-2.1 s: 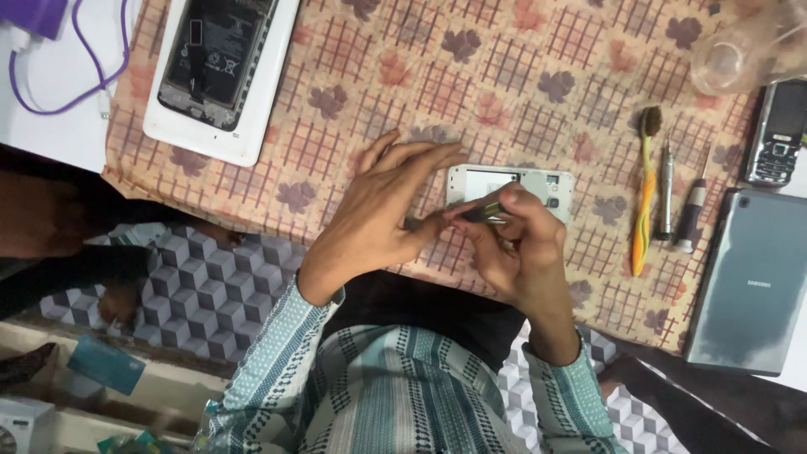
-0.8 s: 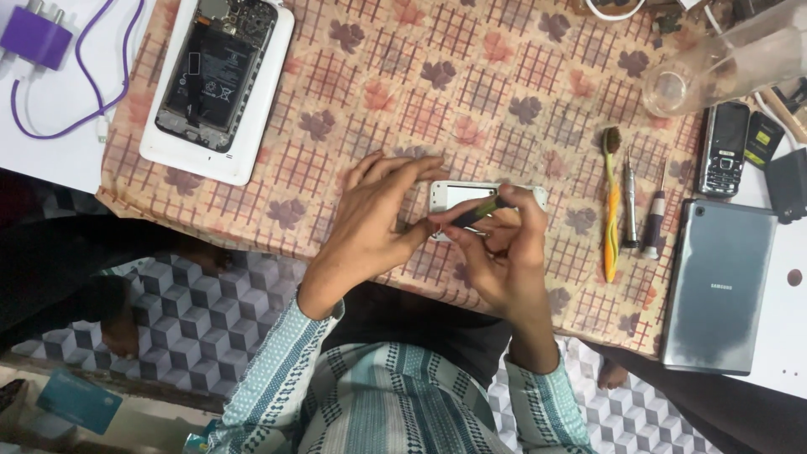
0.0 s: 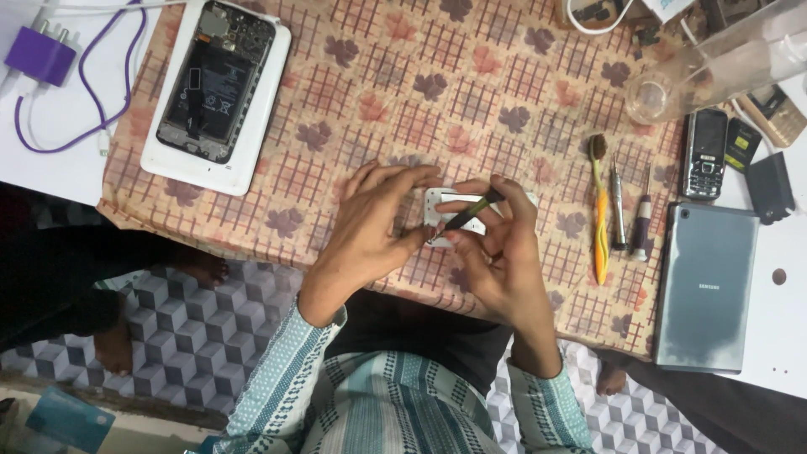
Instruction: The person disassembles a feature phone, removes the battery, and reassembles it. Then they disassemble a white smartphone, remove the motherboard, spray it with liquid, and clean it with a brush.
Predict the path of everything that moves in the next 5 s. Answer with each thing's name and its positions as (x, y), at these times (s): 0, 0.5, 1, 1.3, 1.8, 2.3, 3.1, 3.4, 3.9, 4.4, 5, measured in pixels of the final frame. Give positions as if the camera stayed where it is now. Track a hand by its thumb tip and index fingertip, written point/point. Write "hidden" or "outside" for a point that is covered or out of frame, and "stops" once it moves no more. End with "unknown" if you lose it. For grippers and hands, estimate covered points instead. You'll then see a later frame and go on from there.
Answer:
green and black screwdriver: (467, 214) (467, 217) (463, 222) (462, 215) (454, 214) (462, 215) (510, 216) (565, 230) (576, 237) (573, 244) (595, 265)
white phone midframe: (477, 217) (477, 217) (477, 217) (477, 217) (477, 217) (477, 217) (477, 217) (477, 217) (477, 217) (477, 217) (491, 195)
black smartphone display chassis: (462, 212) (462, 212) (462, 212) (462, 212) (462, 212) (462, 212) (462, 212) (462, 212) (462, 212) (462, 212) (471, 193)
left hand: (425, 233)/(430, 167) (429, 234)/(433, 169) (427, 236)/(437, 176) (427, 235)/(436, 187) (426, 244)/(426, 222) (430, 244)/(426, 224) (442, 251)/(436, 234) (404, 218)/(423, 210) (364, 155)/(356, 140) (387, 99)/(398, 81) (456, 227)/(450, 188)
right hand: (451, 238)/(492, 183) (453, 236)/(489, 182) (451, 234)/(489, 189) (449, 237)/(484, 191) (445, 238)/(483, 193) (448, 234)/(482, 183) (481, 229)/(563, 183) (538, 231)/(637, 207) (549, 246)/(636, 220) (549, 249)/(646, 222) (585, 251)/(585, 253)

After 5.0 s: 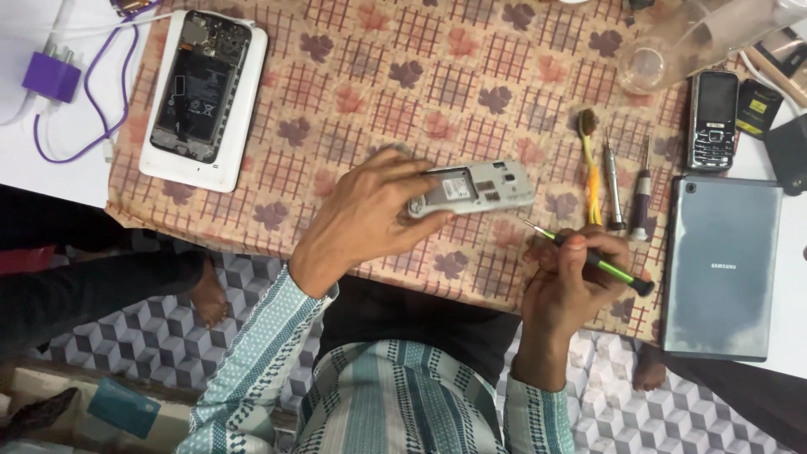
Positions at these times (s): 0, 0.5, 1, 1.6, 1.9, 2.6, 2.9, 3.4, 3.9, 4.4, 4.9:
green and black screwdriver: (590, 256) (553, 242) (563, 243) (566, 248) (567, 237) (543, 275) (523, 286) (508, 281) (562, 262) (375, 161) (548, 176)
white phone midframe: (472, 189) (451, 179) (487, 210) (482, 208) (496, 203) (469, 192) (464, 189) (470, 213) (464, 213) (481, 201) (476, 214)
black smartphone display chassis: (454, 189) (454, 178) (485, 220) (477, 224) (495, 213) (471, 247) stops
left hand: (442, 224)/(435, 186) (444, 189)/(441, 190) (428, 203)/(439, 201) (415, 179)/(432, 193) (438, 212)/(452, 200) (423, 196)/(435, 184) (417, 197)/(431, 177) (440, 262)/(445, 218) (441, 258)/(439, 192) (440, 252)/(431, 219) (350, 184)/(354, 175)
right hand: (577, 242)/(580, 244) (540, 232)/(533, 209) (520, 224)/(553, 206) (519, 235)/(545, 214) (523, 223)/(564, 197) (508, 253)/(527, 238) (490, 272)/(508, 264) (500, 269)/(501, 260) (534, 235)/(550, 236) (349, 158)/(348, 147) (519, 153)/(526, 143)

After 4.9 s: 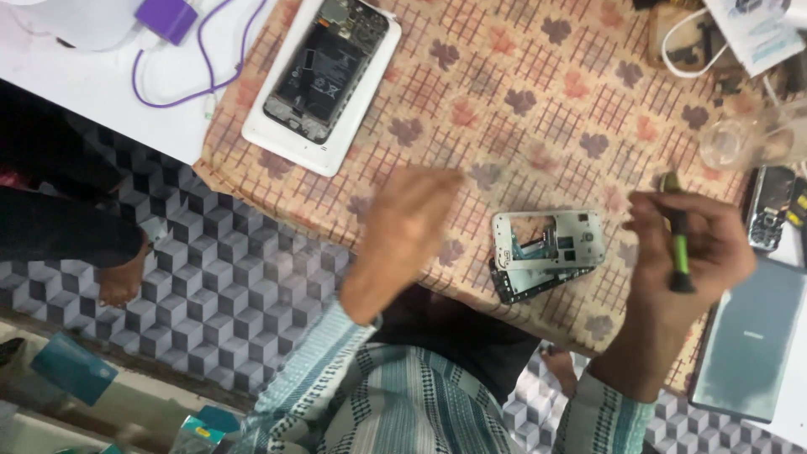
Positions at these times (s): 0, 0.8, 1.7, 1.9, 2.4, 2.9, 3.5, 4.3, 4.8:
green and black screwdriver: (677, 236) (702, 329) (730, 336) (730, 335) (728, 332) (758, 314) (699, 253) stops
white phone midframe: (549, 240) (549, 240) (568, 248) (576, 229) (578, 174) (604, 171) stops
teal phone motherboard: (540, 245) (540, 245) (540, 245) (540, 245) (540, 245) (553, 250) (546, 203) (525, 175) (475, 211)
left hand: (463, 190)/(468, 183) (494, 144)/(490, 144) (538, 282)/(557, 203) (538, 264)/(536, 200) (528, 165)/(525, 156) (566, 288)/(585, 248) (564, 235)/(561, 207) (565, 224)/(575, 160) (517, 246)/(526, 202)
right hand: (644, 205)/(659, 199) (636, 292)/(648, 294) (645, 293)/(662, 297) (646, 295)/(661, 298) (637, 292)/(655, 296) (663, 293)/(670, 279) (609, 277)/(623, 264) (612, 278)/(633, 271) outside

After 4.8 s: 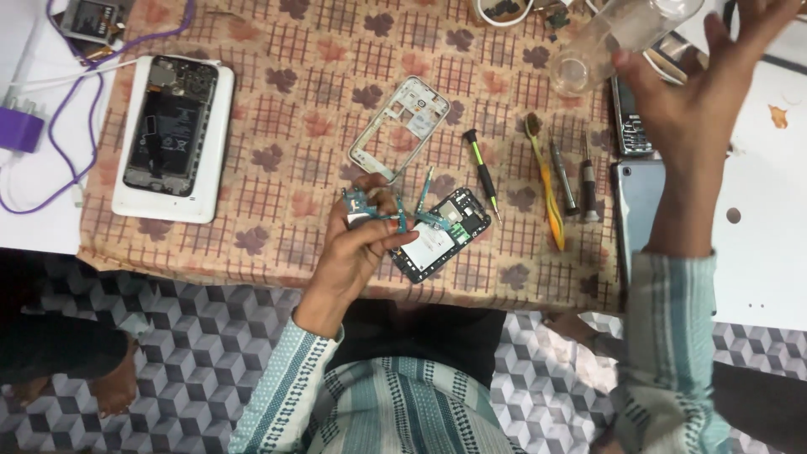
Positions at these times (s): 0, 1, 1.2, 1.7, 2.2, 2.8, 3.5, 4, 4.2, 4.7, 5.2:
teal phone motherboard: (369, 209) (362, 209) (359, 212) (389, 212) (462, 234) (466, 239) (425, 258) (444, 245) (452, 239) stops
clear spray bottle: (624, 32) (573, 264) (583, 285) (513, 322) (490, 376) (461, 358) (438, 379) (460, 368) (463, 365) (459, 367) (460, 376)
left hand: (388, 227)/(384, 184) (330, 179)/(370, 195) (315, 184)/(374, 198) (356, 203)/(433, 164) (449, 224)/(514, 193) (441, 221)/(497, 200) (393, 242)/(437, 211) (426, 238)/(477, 189) (435, 232)/(484, 185) (433, 215)/(487, 178) (437, 208)/(485, 186)
right hand: (631, 83)/(765, 9) (555, 264)/(725, 229) (553, 290)/(739, 297) (497, 331)/(631, 297) (508, 396)/(592, 306) (490, 331)/(514, 293) (433, 369)/(487, 309) (446, 349)/(512, 293) (450, 336)/(517, 285) (447, 339)/(505, 280) (448, 343)/(499, 284)

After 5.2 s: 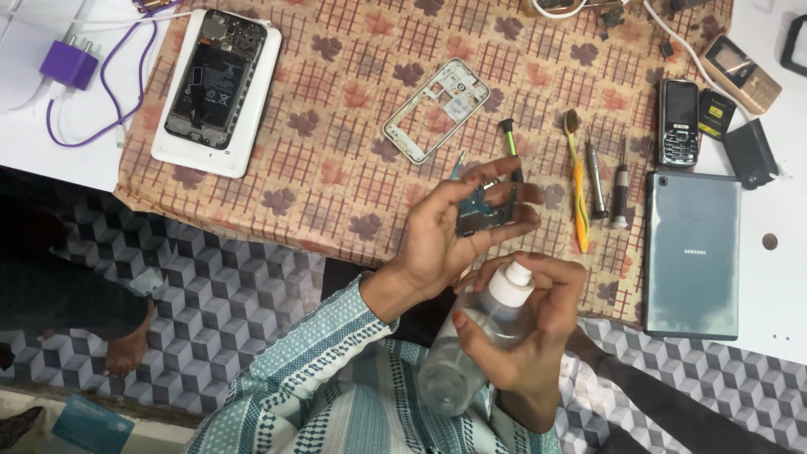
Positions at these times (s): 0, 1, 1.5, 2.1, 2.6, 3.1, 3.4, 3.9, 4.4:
teal phone motherboard: (480, 211) (482, 208) (407, 200) (401, 199) (406, 201) (400, 209) (400, 205) (403, 212) (409, 212)
clear spray bottle: (474, 340) (476, 328) (658, 84) (596, 32) stops
yellow-orange toothbrush: (577, 180) (577, 180) (577, 180) (577, 180) (576, 149) (563, 179) (427, 232) (410, 214) (418, 214)
left hand: (470, 178)/(520, 163) (463, 178)/(505, 164) (381, 178)/(426, 148) (376, 159)/(428, 147) (381, 156)/(442, 142) (379, 160)/(409, 162) (358, 157)/(422, 161) (357, 154)/(442, 165) (350, 155)/(453, 161)
right hand: (465, 310)/(524, 257) (456, 301)/(516, 245) (641, 95)/(742, 57) (631, 93)/(672, 59) (572, 188)/(589, 176) (570, 220)/(566, 217) (454, 265)/(450, 246) (431, 263)/(424, 236) (440, 267)/(431, 238)

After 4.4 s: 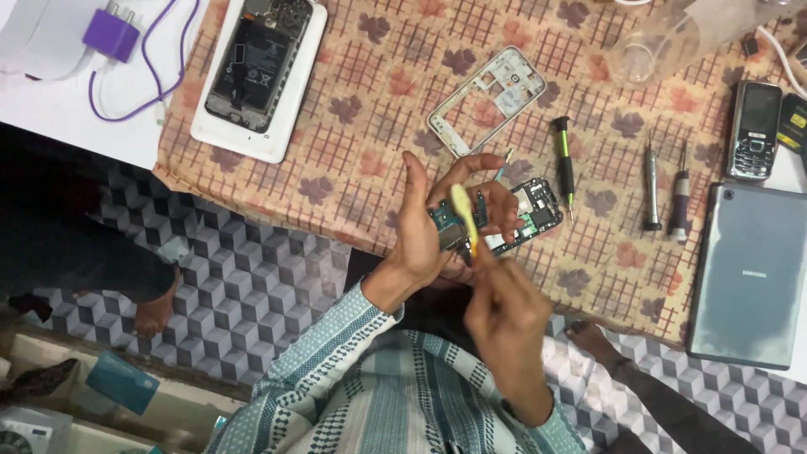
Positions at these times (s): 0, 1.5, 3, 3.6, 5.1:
teal phone motherboard: (454, 219) (457, 225) (472, 232) (469, 230) (443, 212)
yellow-orange toothbrush: (469, 227) (463, 241) (463, 246) (477, 236) (468, 254)
left hand: (398, 156)/(505, 166) (389, 161)/(507, 165) (413, 165)/(517, 177) (410, 164)/(520, 174) (397, 138)/(498, 154)

